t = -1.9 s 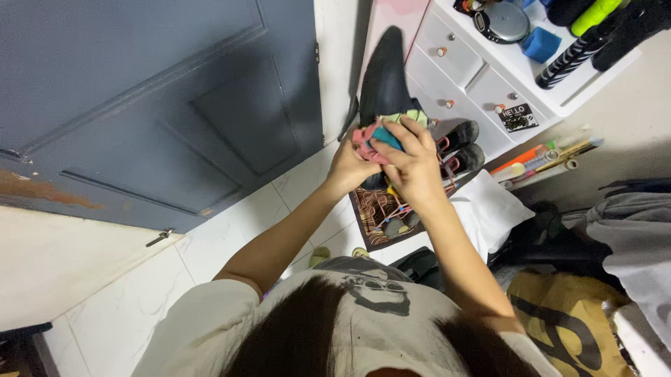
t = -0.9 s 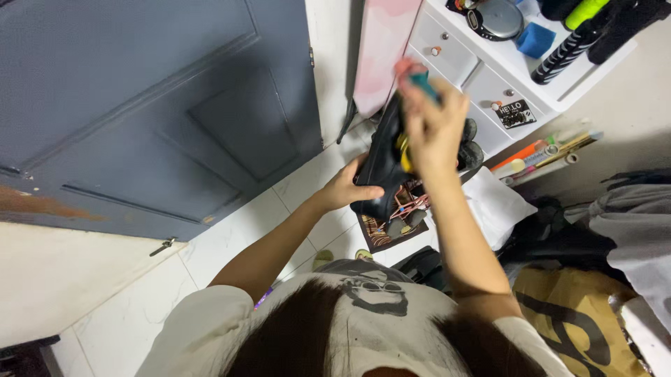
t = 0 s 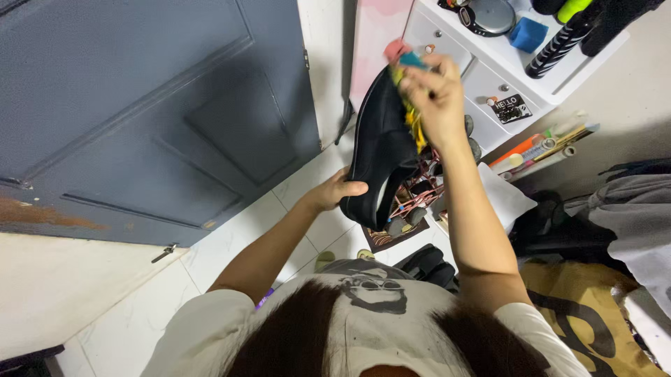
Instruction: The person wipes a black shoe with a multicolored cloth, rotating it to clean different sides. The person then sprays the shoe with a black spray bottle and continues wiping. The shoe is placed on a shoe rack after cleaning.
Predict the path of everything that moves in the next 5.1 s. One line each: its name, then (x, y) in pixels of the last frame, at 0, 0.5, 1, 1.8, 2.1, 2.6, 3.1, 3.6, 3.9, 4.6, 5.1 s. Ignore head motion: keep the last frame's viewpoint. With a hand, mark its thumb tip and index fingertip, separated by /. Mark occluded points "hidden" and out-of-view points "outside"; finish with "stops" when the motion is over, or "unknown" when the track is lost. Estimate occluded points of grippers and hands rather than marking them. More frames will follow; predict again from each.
black leather loafer: (380, 147) (370, 135) (368, 130) (363, 124) (376, 114) (407, 105) (409, 100) (431, 80) (419, 97) (399, 93) (406, 87)
multicolored cloth: (407, 84) (439, 84) (398, 140) (403, 166) (395, 151) (411, 145) (432, 126) (392, 111) (390, 135) (373, 135) (370, 119)
left hand: (364, 186)/(376, 169) (337, 171)/(372, 173) (337, 160)/(376, 162) (342, 153)/(363, 154) (350, 150)/(370, 153) (374, 154)/(373, 139) (405, 139)/(410, 132) (357, 117)/(395, 119) (343, 125)/(388, 113) (327, 118)/(367, 115) (332, 116)/(375, 100)
right hand: (403, 84)/(404, 74) (440, 64)/(438, 54) (396, 147)/(397, 131) (400, 159)/(401, 149) (385, 150)/(410, 134) (422, 136)/(435, 129) (410, 141)/(426, 131) (398, 128)/(388, 107) (382, 156)/(384, 131) (362, 160)/(358, 134) (366, 144)/(361, 119)

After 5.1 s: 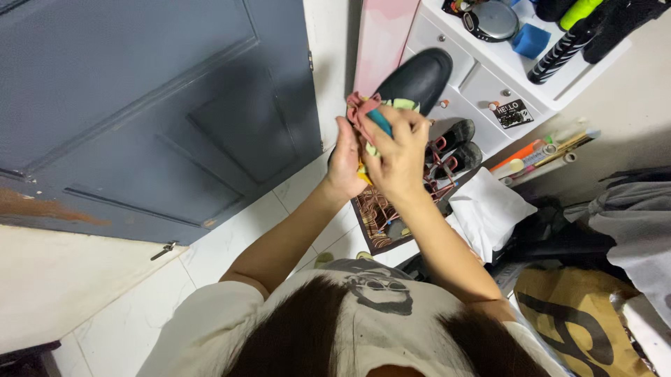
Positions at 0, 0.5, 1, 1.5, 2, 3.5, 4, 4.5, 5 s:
black leather loafer: (409, 90) (381, 106) (384, 111) (381, 108) (381, 114) (389, 120) (385, 133) (384, 138) (359, 145)
multicolored cloth: (373, 120) (402, 153) (400, 124) (401, 125) (438, 124) (426, 128) (455, 126) (472, 123) (409, 137)
left hand: (335, 118)/(378, 103) (346, 121)/(372, 108) (345, 122)/(376, 112) (348, 118)/(384, 108) (346, 110)/(366, 102) (374, 139)/(387, 122) (380, 155)/(393, 148) (394, 162)/(395, 153) (397, 169)/(400, 140)
right hand: (368, 146)/(365, 121) (395, 162)/(398, 148) (398, 150)/(392, 129) (402, 150)/(398, 127) (444, 123)/(447, 107) (420, 150)/(423, 122) (446, 132)/(457, 112) (476, 127)/(478, 114) (420, 158)/(404, 135)

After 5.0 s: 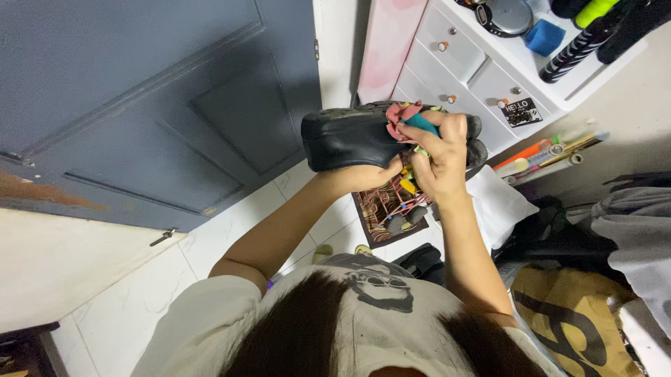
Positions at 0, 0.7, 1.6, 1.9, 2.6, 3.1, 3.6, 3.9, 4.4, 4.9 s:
black leather loafer: (362, 136) (364, 133) (397, 108) (396, 115) (348, 129) (366, 129) (359, 124) (348, 105) (353, 107) (364, 105)
multicolored cloth: (413, 128) (391, 121) (406, 159) (409, 158) (417, 110) (412, 162) (420, 146) (409, 133) (442, 148) (416, 137)
left hand: (400, 161)/(403, 131) (398, 188)/(398, 180) (381, 162)/(392, 135) (397, 129)/(400, 126) (400, 151)/(386, 154) (389, 149)/(394, 138) (391, 153)/(393, 142) (388, 171)/(386, 165) (391, 166)/(388, 157) (391, 194)/(382, 189)
right hand: (424, 150)/(408, 126) (402, 141)/(385, 114) (408, 141)/(421, 131) (405, 151)/(416, 147) (415, 128)/(414, 103) (405, 174)/(407, 153) (418, 151)/(420, 141) (409, 138)/(410, 125) (440, 142)/(439, 132) (406, 127)/(409, 120)

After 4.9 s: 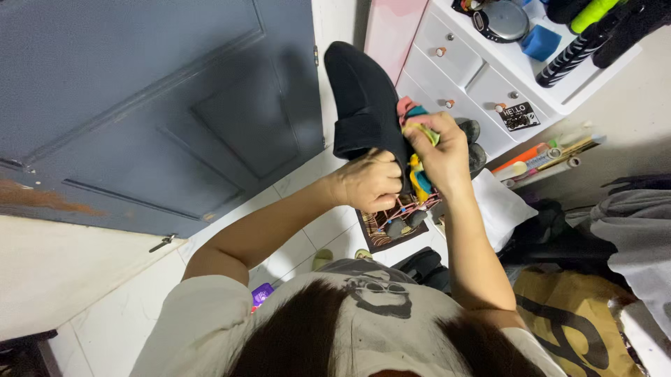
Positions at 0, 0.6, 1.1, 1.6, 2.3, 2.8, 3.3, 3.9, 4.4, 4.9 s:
black leather loafer: (365, 110) (382, 99) (412, 102) (394, 101) (394, 97) (380, 122) (388, 125) (419, 161) (454, 205) (476, 297)
multicolored cloth: (417, 141) (405, 169) (409, 171) (423, 148) (378, 127) (417, 148) (402, 144) (442, 174) (490, 219) (557, 299)
left hand: (393, 198)/(383, 193) (387, 191)/(393, 183) (408, 163)/(408, 128) (370, 115)/(396, 101) (356, 126)/(384, 115) (342, 131)/(377, 123) (350, 133)/(383, 126) (382, 162)/(417, 160) (431, 224)/(451, 212) (510, 335)/(502, 312)
right hand: (407, 132)/(410, 125) (399, 152)/(415, 131) (423, 154)/(429, 141) (423, 143)/(427, 125) (379, 142)/(377, 129) (410, 149)/(412, 139) (401, 154)/(399, 141) (439, 179)/(442, 170) (482, 222)/(485, 218) (553, 296)/(559, 297)

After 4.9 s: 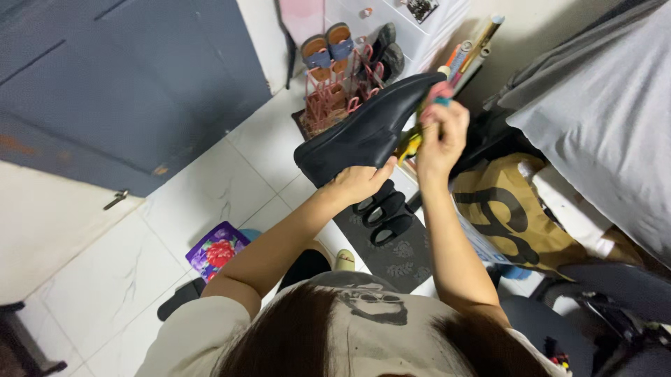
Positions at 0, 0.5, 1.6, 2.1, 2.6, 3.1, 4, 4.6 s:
black leather loafer: (365, 132) (340, 278) (441, 287) (419, 221) (393, 205) (399, 204) (394, 210) hidden
multicolored cloth: (430, 113) (415, 151) (463, 202) (410, 220) (387, 237) (389, 228) (381, 236) (388, 208)
black leather loafer: (391, 229) (391, 229) (391, 229) (391, 229) (391, 229) (391, 229) (379, 196) (381, 177)
left hand: (395, 161)/(392, 147) (377, 206)/(381, 185) (404, 229)/(406, 215) (396, 187)/(414, 182) (396, 202)/(396, 204) (381, 204)/(384, 203) (373, 190)/(376, 197) (378, 187)/(386, 192)
right hand: (427, 112)/(431, 110) (411, 153)/(414, 148) (469, 197)/(469, 191) (405, 210)/(411, 203) (384, 225)/(391, 218) (398, 219)/(406, 218) (385, 225)/(387, 227) (386, 193)/(397, 191)

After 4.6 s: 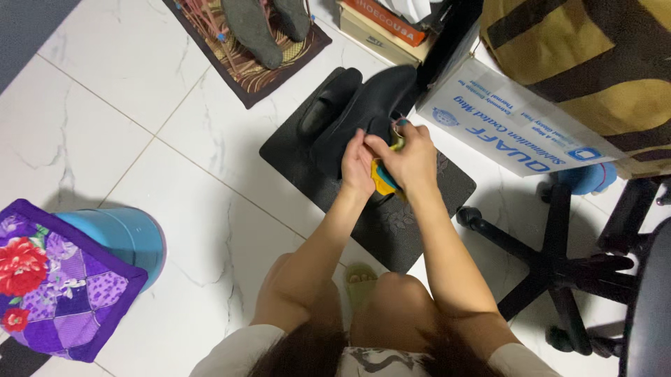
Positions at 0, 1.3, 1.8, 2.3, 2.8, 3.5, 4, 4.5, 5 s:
multicolored cloth: (388, 168) (409, 198) (419, 157) (361, 165) (350, 193) (372, 219) (367, 223) (347, 212) (334, 191)
black leather loafer: (362, 117) hidden hidden outside hidden hidden hidden hidden (320, 315)
left hand: (357, 132)/(376, 137) (300, 128)/(343, 107) (309, 135)/(337, 116) (289, 146)/(340, 113) (287, 139)/(340, 125) (277, 153)/(337, 130) (270, 152)/(331, 130) (267, 154)/(325, 135) (273, 161)/(335, 161)
right hand: (374, 137)/(397, 128) (412, 160)/(404, 173) (437, 141)/(457, 98) (368, 152)/(366, 127) (354, 187)/(338, 173) (363, 196)/(340, 193) (355, 201)/(334, 200) (351, 206)/(326, 211) (344, 192)/(326, 186)

